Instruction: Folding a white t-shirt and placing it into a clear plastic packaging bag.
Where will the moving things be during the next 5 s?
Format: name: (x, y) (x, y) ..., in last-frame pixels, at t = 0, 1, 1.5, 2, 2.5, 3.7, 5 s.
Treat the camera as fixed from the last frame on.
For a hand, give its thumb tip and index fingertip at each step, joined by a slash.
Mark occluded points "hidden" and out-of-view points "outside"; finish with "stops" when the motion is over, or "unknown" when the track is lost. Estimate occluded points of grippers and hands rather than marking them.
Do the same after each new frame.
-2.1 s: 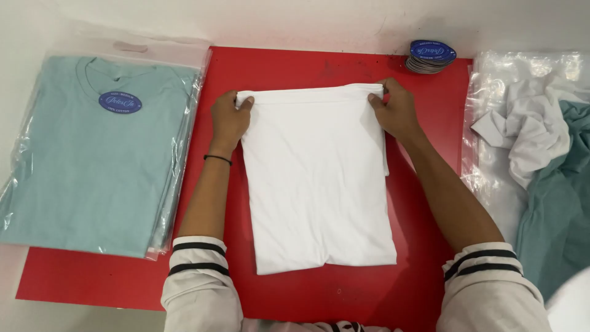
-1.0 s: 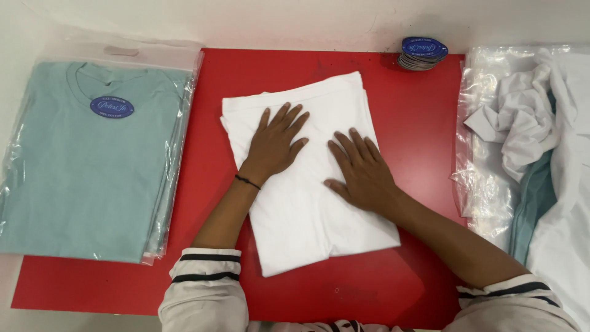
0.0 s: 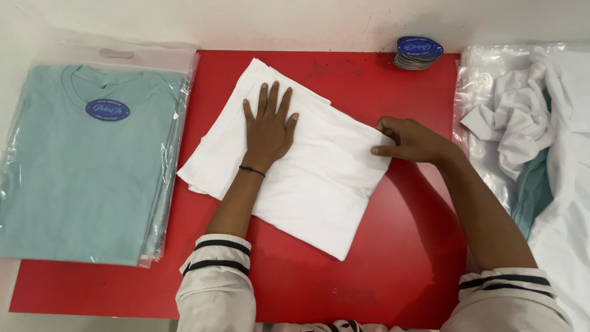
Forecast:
folded white t-shirt: (293, 161) (293, 158) (281, 148) (277, 150) (278, 155) (281, 159) (307, 169)
left hand: (295, 114)/(290, 90) (294, 114)/(286, 90) (262, 108)/(242, 92) (291, 137)/(283, 106) (304, 134)/(297, 107) (308, 146)/(294, 106) (239, 131)/(226, 107)
right hand: (376, 148)/(379, 140) (381, 127)/(393, 118) (344, 181)/(345, 144) (354, 172)/(354, 140) (374, 161)/(367, 132) (397, 162)/(380, 144) (369, 152)/(380, 122)

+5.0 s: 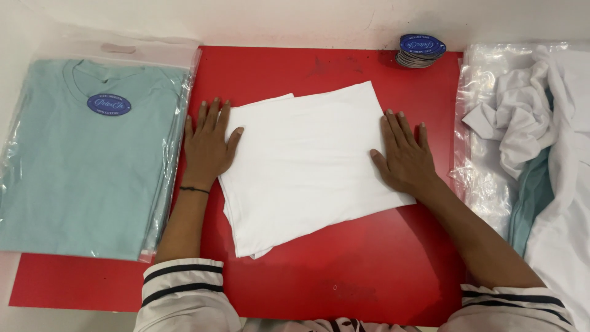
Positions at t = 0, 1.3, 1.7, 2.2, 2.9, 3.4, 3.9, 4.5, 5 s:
folded white t-shirt: (309, 166) (314, 110) (328, 126) (321, 161) (306, 178) (300, 184) stops
left hand: (241, 128)/(229, 104) (230, 80)/(212, 67) (220, 154)/(226, 146) (313, 152)/(315, 127) (276, 153)/(280, 126) (327, 206)/(315, 156) (224, 133)/(212, 140) (215, 129)/(207, 125) (224, 136)/(216, 145)
right hand: (372, 149)/(383, 120) (422, 68)/(431, 53) (451, 166)/(443, 156) (351, 149)/(351, 120) (362, 196)/(375, 191) (346, 143)/(337, 130) (340, 102)/(346, 97) (346, 91)/(351, 83) (345, 94)/(352, 83)

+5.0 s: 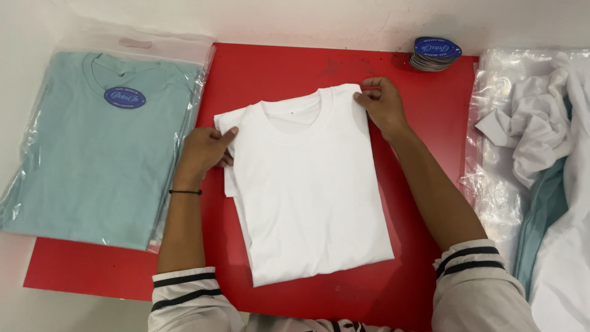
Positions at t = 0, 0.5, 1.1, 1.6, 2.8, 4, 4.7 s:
folded white t-shirt: (307, 184) (305, 184) (304, 182) (303, 182) (301, 182) (302, 182) (334, 186)
left hand: (235, 131)/(227, 140) (232, 125)/(232, 128) (217, 116)/(207, 119) (242, 161)/(238, 165) (217, 116)/(216, 121) (309, 183)/(284, 147) (295, 164)/(292, 134)
right hand: (357, 94)/(365, 83) (357, 95)/(363, 84) (355, 86)/(366, 76) (358, 131)/(371, 113) (359, 140)/(370, 123) (323, 142)/(321, 110) (381, 149)/(386, 132)

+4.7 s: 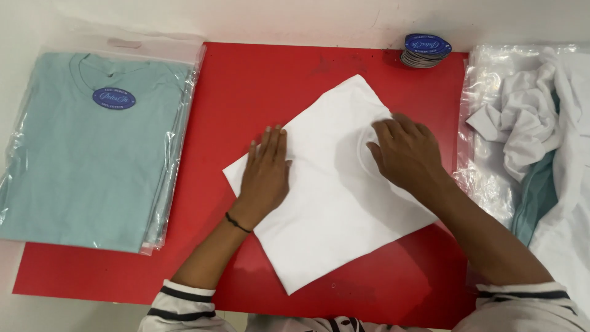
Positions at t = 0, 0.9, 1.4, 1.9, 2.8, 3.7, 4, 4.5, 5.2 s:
folded white t-shirt: (327, 184) (327, 183) (331, 182) (333, 181) (332, 181) (332, 183) (332, 184) (334, 187) (339, 153)
left hand: (288, 163)/(284, 132) (269, 143)/(260, 119) (250, 131)/(241, 117) (256, 124)/(252, 114) (259, 124)/(259, 117) (253, 119)/(253, 121) (254, 119)/(250, 124) (271, 131)/(261, 117) (261, 117)/(255, 116)
right hand: (373, 146)/(379, 129) (352, 131)/(374, 98) (367, 135)/(395, 104) (366, 135)/(389, 92) (394, 102)/(398, 100) (404, 104)/(407, 109) (402, 104)/(408, 111) (377, 132)/(382, 107) (424, 131)/(433, 122)

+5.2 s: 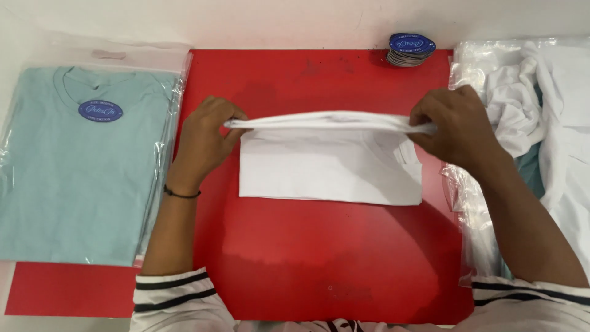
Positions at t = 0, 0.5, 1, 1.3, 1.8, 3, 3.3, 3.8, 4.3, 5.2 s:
folded white t-shirt: (330, 155) (330, 165) (331, 170) (332, 167) (336, 159) (358, 135) stops
pile of loose white and teal shirts: (542, 159) (542, 159) (542, 159) (542, 159) (542, 159) (542, 159) (579, 174) outside outside outside
left hand: (248, 124)/(243, 123) (244, 184)/(248, 178) (274, 171)/(274, 150) (327, 195)/(318, 146) (334, 186)/(322, 141) (407, 138)/(403, 128) (424, 144)/(420, 137) (489, 186)/(452, 170) (484, 189)/(468, 167) (486, 162)/(470, 166)
right hand: (412, 130)/(420, 121) (397, 192)/(400, 190) (382, 182)/(380, 168) (354, 187)/(353, 153) (367, 164)/(376, 130) (451, 168)/(459, 150) (470, 164)/(480, 149) (517, 161)/(541, 132) (530, 157)/(554, 130) (521, 155)/(549, 131)

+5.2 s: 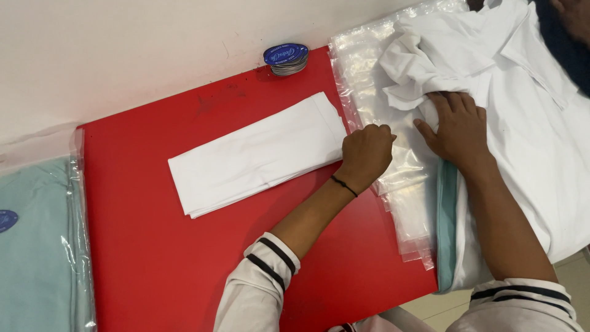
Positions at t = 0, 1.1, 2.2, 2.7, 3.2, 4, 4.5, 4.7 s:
clear plastic packaging bag: (387, 124) (298, 215) (175, 174) (178, 203) (173, 207) (181, 210) (170, 211) (165, 211)
pile of loose white and teal shirts: (493, 127) (426, 130) stops
left hand: (391, 137)/(381, 145) (224, 191)/(227, 204) (85, 151)/(66, 128) (208, 160)/(208, 166) (186, 176)/(179, 173) (212, 210)/(174, 174) (163, 211)/(137, 197) (158, 208)/(131, 197)
right hand: (417, 122)/(432, 93) (330, 110)/(333, 93) (247, 172)/(243, 157) (243, 158)/(250, 169) (266, 141)/(267, 117) (221, 203)/(206, 187) (229, 181)/(220, 172) (247, 129)/(237, 116)

